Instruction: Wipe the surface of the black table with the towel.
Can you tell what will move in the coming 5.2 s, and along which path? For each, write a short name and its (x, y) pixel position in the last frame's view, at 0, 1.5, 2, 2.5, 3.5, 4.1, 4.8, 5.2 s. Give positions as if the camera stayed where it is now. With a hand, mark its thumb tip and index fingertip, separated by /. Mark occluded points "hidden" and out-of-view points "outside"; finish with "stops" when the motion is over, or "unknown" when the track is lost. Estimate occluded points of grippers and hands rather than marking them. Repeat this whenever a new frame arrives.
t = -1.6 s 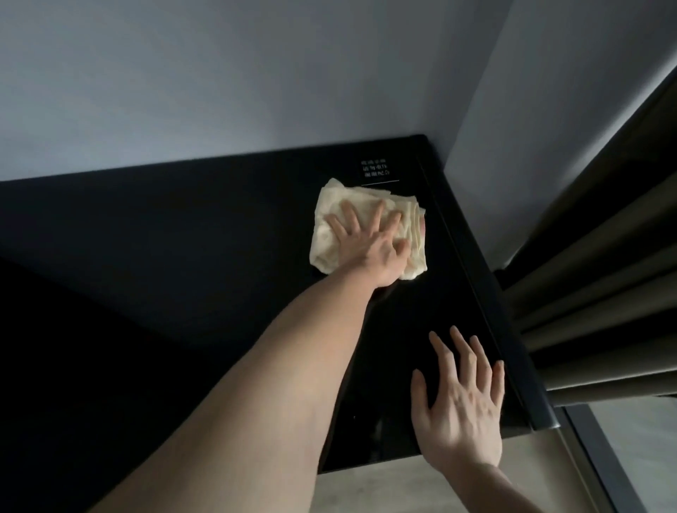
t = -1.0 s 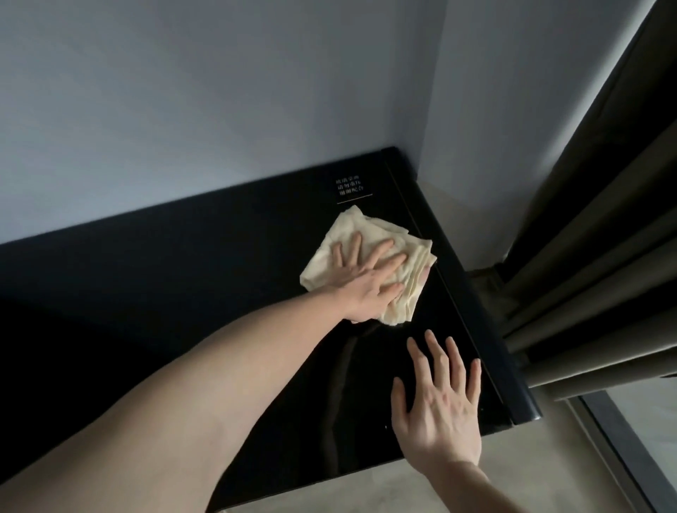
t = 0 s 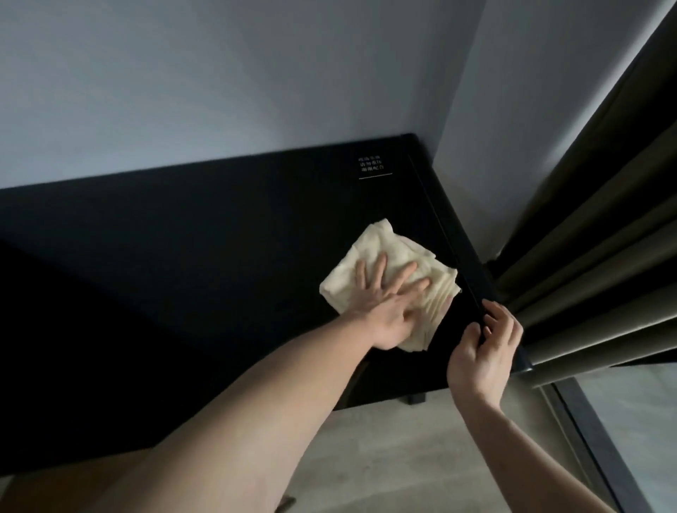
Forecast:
cream towel: (390, 286) outside outside outside outside (162, 325) (413, 276) (423, 279)
left hand: (417, 311)/(428, 275) outside outside outside outside (74, 379)/(74, 336) (268, 316)/(250, 280) (270, 318)/(251, 285)
right hand: (476, 329)/(485, 303) outside outside outside outside (134, 334)/(160, 291) (391, 278)/(409, 248) (400, 284)/(420, 251)

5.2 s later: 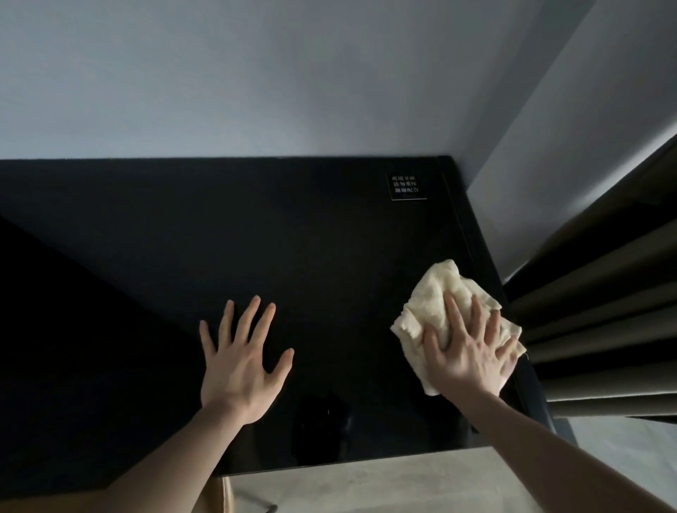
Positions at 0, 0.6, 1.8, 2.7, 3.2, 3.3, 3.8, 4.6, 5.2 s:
cream towel: (455, 326) (423, 324) (345, 300) outside outside outside outside (33, 445) (364, 383)
left hand: (290, 349)/(271, 306) (289, 348)/(270, 308) (210, 361)/(194, 313) outside outside outside outside (52, 459)/(54, 390) (381, 396)/(380, 344)
right hand: (430, 327)/(453, 294) (398, 331)/(417, 293) (315, 299)/(342, 272) outside outside outside outside (340, 425)/(356, 376) (509, 383)/(528, 352)

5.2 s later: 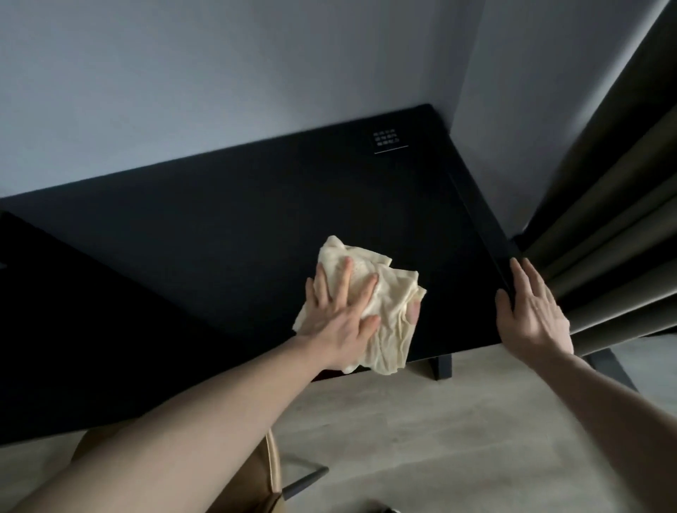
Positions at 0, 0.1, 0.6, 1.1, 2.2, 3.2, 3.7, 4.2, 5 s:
cream towel: (362, 307) (394, 296) (443, 269) (333, 317) outside outside (82, 340) (168, 320) (312, 275)
left hand: (378, 315)/(372, 272) (410, 305)/(404, 263) (472, 283)/(460, 243) (352, 333)/(347, 290) outside outside/(3, 336) (101, 347)/(109, 306) (195, 325)/(187, 290) (344, 274)/(321, 252)
right hand: (502, 290)/(520, 260) (508, 290)/(521, 261) (518, 291)/(520, 262) (389, 310)/(397, 281) (90, 380)/(130, 337) (103, 392)/(138, 354) (209, 359)/(237, 322) (286, 351)/(306, 314) (459, 276)/(463, 248)

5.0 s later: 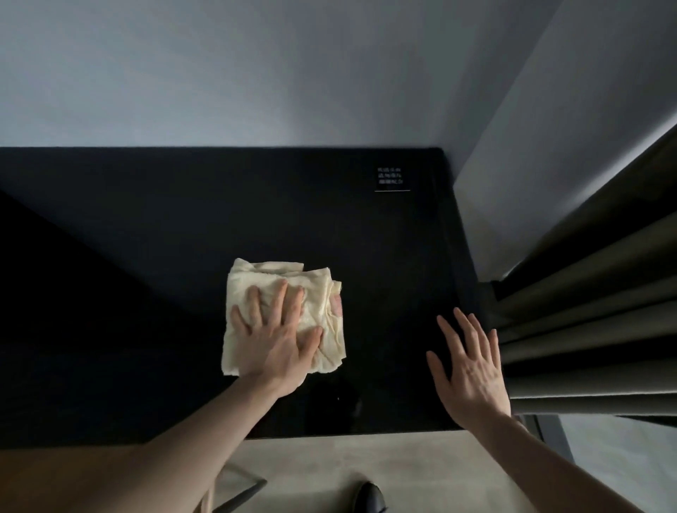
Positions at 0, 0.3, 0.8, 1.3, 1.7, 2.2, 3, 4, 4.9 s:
cream towel: (284, 318) (396, 288) (425, 265) (372, 276) (354, 259) (163, 295) outside (136, 277) (381, 249)
left hand: (318, 326)/(298, 292) (433, 299)/(412, 260) (450, 278)/(435, 245) (397, 288)/(381, 253) (379, 268)/(364, 236) (187, 297)/(170, 266) outside (172, 275)/(158, 248) (405, 262)/(399, 233)
right hand: (433, 350)/(443, 319) (462, 348)/(479, 315) (464, 347)/(482, 314) (463, 347)/(480, 313) (444, 352)/(444, 318) (253, 365)/(254, 325) (170, 370)/(185, 332) (253, 347)/(248, 318) (421, 330)/(423, 306)

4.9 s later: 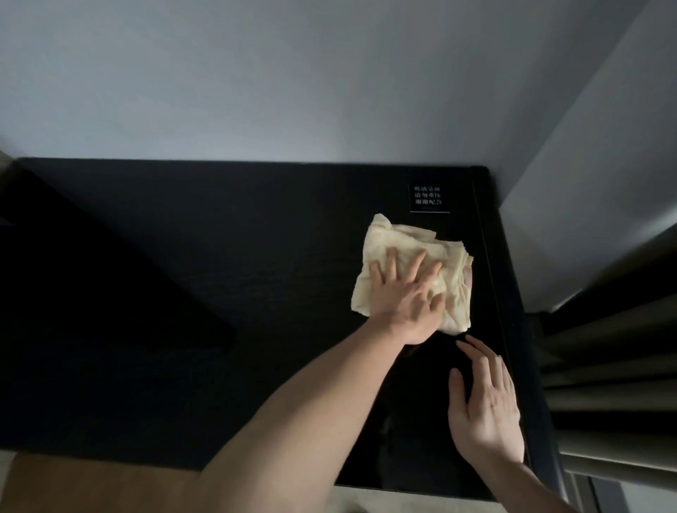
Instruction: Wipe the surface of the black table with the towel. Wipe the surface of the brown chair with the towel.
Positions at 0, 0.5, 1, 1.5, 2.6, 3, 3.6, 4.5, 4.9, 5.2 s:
cream towel: (414, 275) (384, 328) (368, 371) (271, 459) outside outside outside outside outside outside
brown leather chair: (100, 487) (100, 487) (100, 487) (100, 487) (100, 487) (100, 487) outside outside outside outside
left hand: (440, 292)/(435, 259) (371, 373)/(395, 325) outside/(92, 488) outside outside outside (35, 459)/(42, 464) outside outside/(2, 493) outside/(4, 495)
right hand: (456, 372)/(459, 344) (406, 339)/(417, 294) (318, 395)/(355, 338) (225, 474)/(259, 431) outside outside outside outside outside/(6, 500) outside/(3, 509)

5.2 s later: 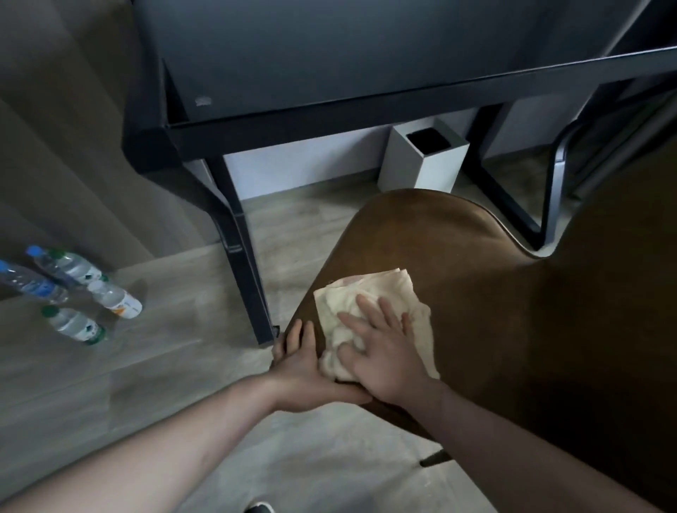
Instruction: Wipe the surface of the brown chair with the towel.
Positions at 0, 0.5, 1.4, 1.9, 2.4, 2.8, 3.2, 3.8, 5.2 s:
cream towel: (374, 323) (468, 345) (462, 323) (387, 310) (441, 330) (461, 299) (469, 250) (480, 252) (457, 288)
right hand: (341, 344)/(336, 309) (424, 351)/(441, 314) (419, 323)/(440, 292) (345, 324)/(349, 285) (405, 342)/(417, 305) (419, 291)/(447, 274) (416, 242)/(449, 228) (438, 258)/(462, 238) (410, 285)/(430, 261)

